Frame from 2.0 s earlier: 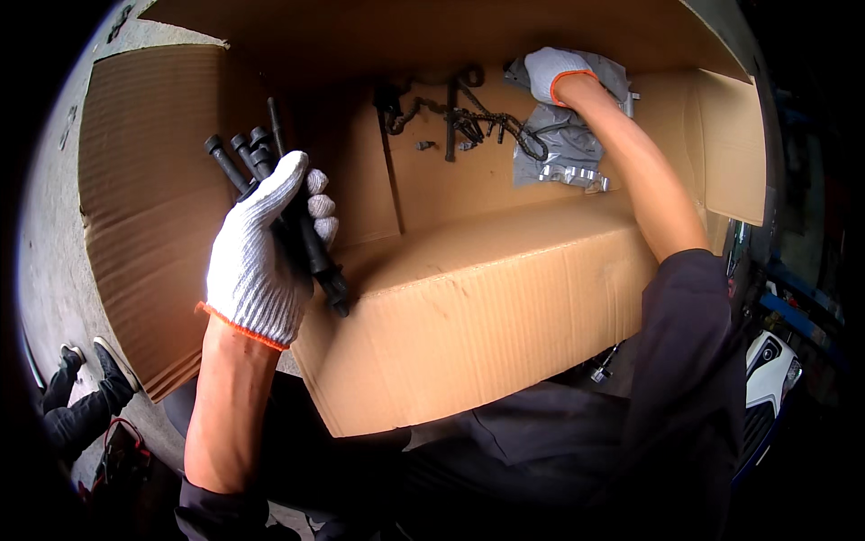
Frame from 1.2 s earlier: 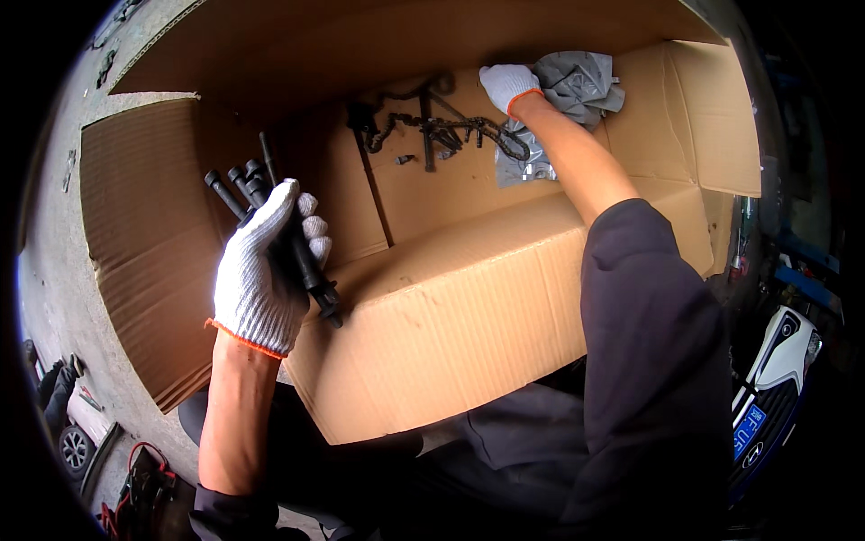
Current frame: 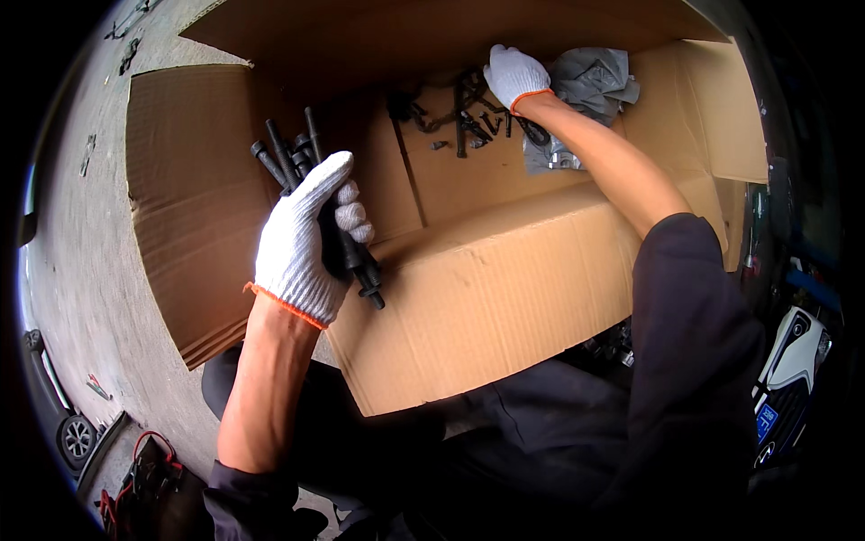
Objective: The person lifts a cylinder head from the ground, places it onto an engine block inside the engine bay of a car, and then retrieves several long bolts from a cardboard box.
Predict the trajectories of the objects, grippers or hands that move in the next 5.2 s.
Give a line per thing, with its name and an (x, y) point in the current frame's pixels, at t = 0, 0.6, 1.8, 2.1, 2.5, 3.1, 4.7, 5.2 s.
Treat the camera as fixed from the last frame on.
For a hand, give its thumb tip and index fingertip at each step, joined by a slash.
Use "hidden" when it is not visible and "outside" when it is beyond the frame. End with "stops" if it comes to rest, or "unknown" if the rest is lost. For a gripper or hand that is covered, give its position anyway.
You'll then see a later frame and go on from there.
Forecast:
bunch of long black bolts: (324, 216) (328, 208) (312, 190) (355, 167) (362, 132) (355, 145) (495, 167) (475, 183)
dark timing chain: (466, 97) (587, 150) stops
long black bolt: hidden hidden hidden hidden hidden hidden (571, 146) (548, 169)
cardboard box inner flap: (383, 173) (383, 173) (380, 161) (370, 152) (345, 191) (379, 180) hidden hidden
left hand: (339, 154)/(339, 170) (346, 146)/(348, 160) (319, 120)/(328, 128) (350, 104)/(351, 116) (348, 67)/(368, 76) (361, 95)/(359, 113) (577, 129)/(544, 101) (476, 66)/(563, 107)
right hand: (486, 73)/(499, 67) (455, 98)/(461, 98) (401, 171)/(411, 154) (405, 198)/(398, 162) (415, 231)/(369, 231) (366, 148)/(364, 144) (665, 62)/(630, 23) (693, 55)/outside

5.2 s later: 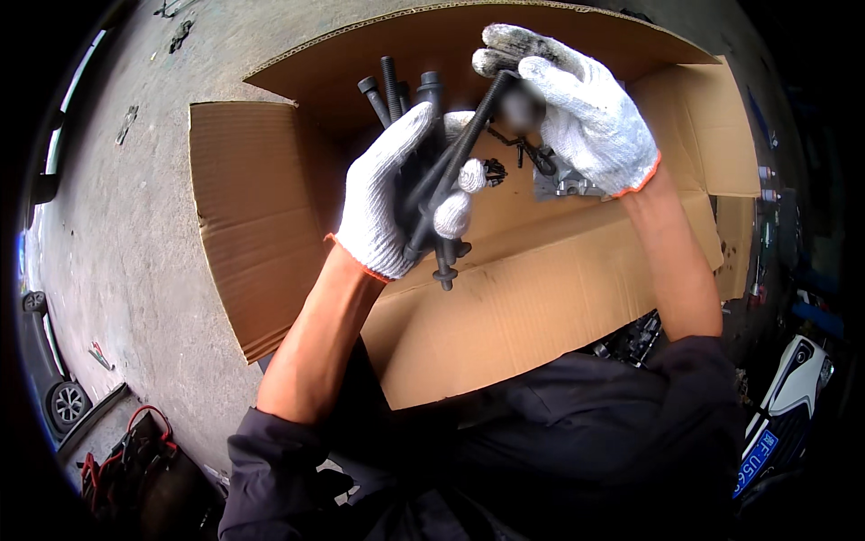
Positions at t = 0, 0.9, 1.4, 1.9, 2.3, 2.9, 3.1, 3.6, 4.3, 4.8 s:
bunch of long black bolts: (415, 169) (371, 177) (350, 174) (360, 143) (306, 162) (296, 172) (305, 170) (345, 151) (367, 173) (354, 182)
long black bolt: (459, 160) (469, 58) (588, 9) (541, 69) (509, 113) (513, 103) (514, 100) (517, 92) (398, 142) (518, 85)
dark metal washer: hidden hidden hidden hidden hidden hidden hidden outside (339, 62) (370, 44)
left hand: (407, 108)/(472, 123) (407, 182)/(436, 155) (366, 124)/(399, 118) (357, 105)/(393, 94) (299, 124)/(325, 109) (292, 124)/(322, 107) (312, 125)/(342, 114) (359, 103)/(395, 98) (430, 172)/(417, 171) (330, 110)/(389, 117)
right hand: (534, 66)/(495, 38) outside unknown

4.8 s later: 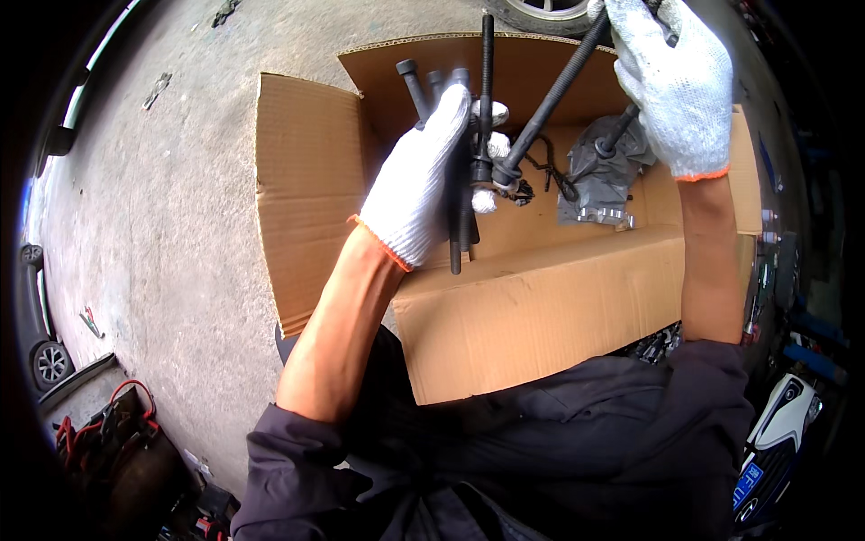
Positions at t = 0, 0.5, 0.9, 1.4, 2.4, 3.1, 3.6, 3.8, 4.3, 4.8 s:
bunch of long black bolts: (459, 162) (470, 162) (417, 139) (405, 134) (474, 142) (467, 139) (453, 140) (450, 142) (414, 119) (396, 121)
long black bolt: (629, 115) (589, 162) (605, 189) (627, 232) (680, 123) (662, 104) (650, 146) (672, 137) (616, 187) (492, 231)
long black bolt: (551, 97) (518, 147) (457, 184) (493, 130) (555, 88) (561, 78) (561, 105) (641, 120) (539, 127) (468, 180)
dark metal washer: (506, 51) (525, 47) (491, 253) (579, 180) (641, 23) (602, 17) (604, 71) (665, 84) (522, 130) hidden
left hand: (461, 94)/(494, 115) (492, 117)/(521, 124) (418, 91)/(445, 92) (383, 68)/(441, 95) (525, 139)/(510, 134) (523, 140)/(509, 132) (499, 112)/(502, 113) (454, 77)/(497, 99) (399, 76)/(435, 79) (384, 82)/(407, 73)
right hand: outside/(606, 5) (529, 58)/(529, 48) (496, 251)/(500, 238) (576, 181)/(573, 176) (649, 39)/(641, 17) (625, 40)/(616, 8) (650, 33)/(623, 28) (701, 7)/(651, 18) (578, 115)/(567, 118) (467, 207)/(480, 209)

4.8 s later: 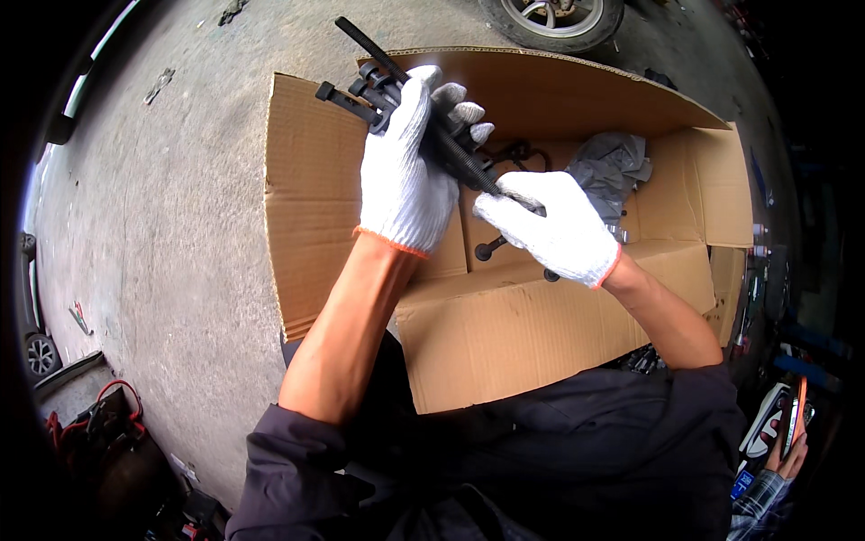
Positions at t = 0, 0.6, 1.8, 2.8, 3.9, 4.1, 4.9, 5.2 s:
bunch of long black bolts: (419, 124) (441, 128) (535, 132) (479, 221) (452, 170) (469, 152) (537, 174) (527, 174)
long black bolt: (507, 238) (540, 207) hidden hidden hidden (606, 173) (671, 150) (688, 138)
long black bolt: (487, 187) (520, 121) hidden hidden hidden (487, 72) (596, 128) (595, 124)
left hand: (411, 85)/(432, 78) (473, 99)/(480, 111) (564, 112)/(556, 101) (471, 119)/(482, 120) (516, 146)/(501, 136) (531, 144)/(517, 135) (574, 195)/(566, 177) (563, 180)/(556, 149)
right hand: (484, 213)/(495, 217) (552, 152)/(551, 186) (700, 117)/(675, 121) (710, 132)/(689, 123) (448, 192)/(454, 188) (588, 99)/(569, 90) (642, 103)/(631, 75) (648, 92)/(637, 62)

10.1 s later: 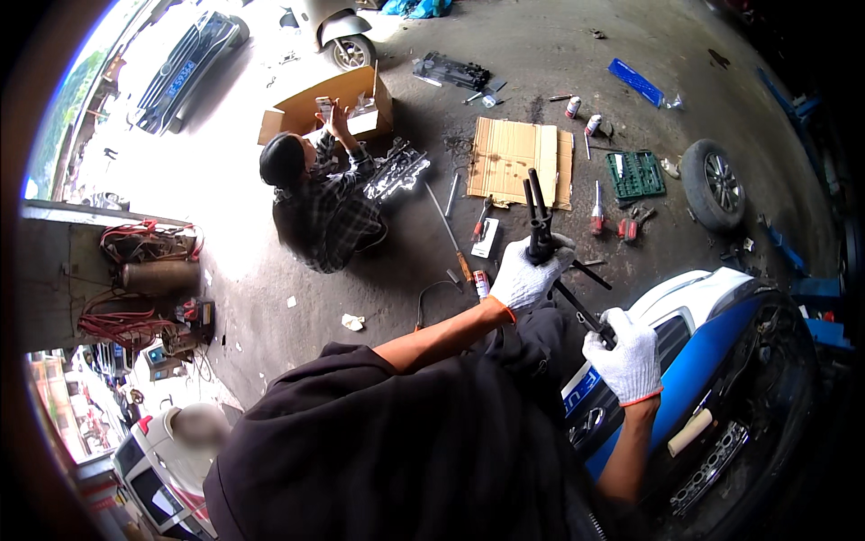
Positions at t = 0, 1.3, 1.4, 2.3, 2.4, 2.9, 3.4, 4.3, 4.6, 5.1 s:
bunch of long black bolts: (542, 241) (806, 198) (816, 210) (814, 361) (815, 363) (805, 384) (790, 390) stops
long black bolt: (584, 314) (824, 251) (830, 256) (823, 406) (820, 419) (774, 438) (767, 443) stops
left hand: (569, 252)/(569, 251) (808, 209)/(803, 214) (818, 220)/(812, 224) (814, 369)/(810, 371) (815, 370)/(810, 372) (804, 385)/(802, 386) (791, 389)/(790, 390) stops
right hand: (598, 332)/(609, 325) (822, 257)/(826, 250) (827, 259)/(832, 260) (829, 377)/(828, 384) (824, 406)/(823, 405) (774, 441)/(771, 443) (764, 446)/(766, 448) (769, 438)/(765, 439) (767, 443)/(764, 444) (765, 444)/(762, 445)

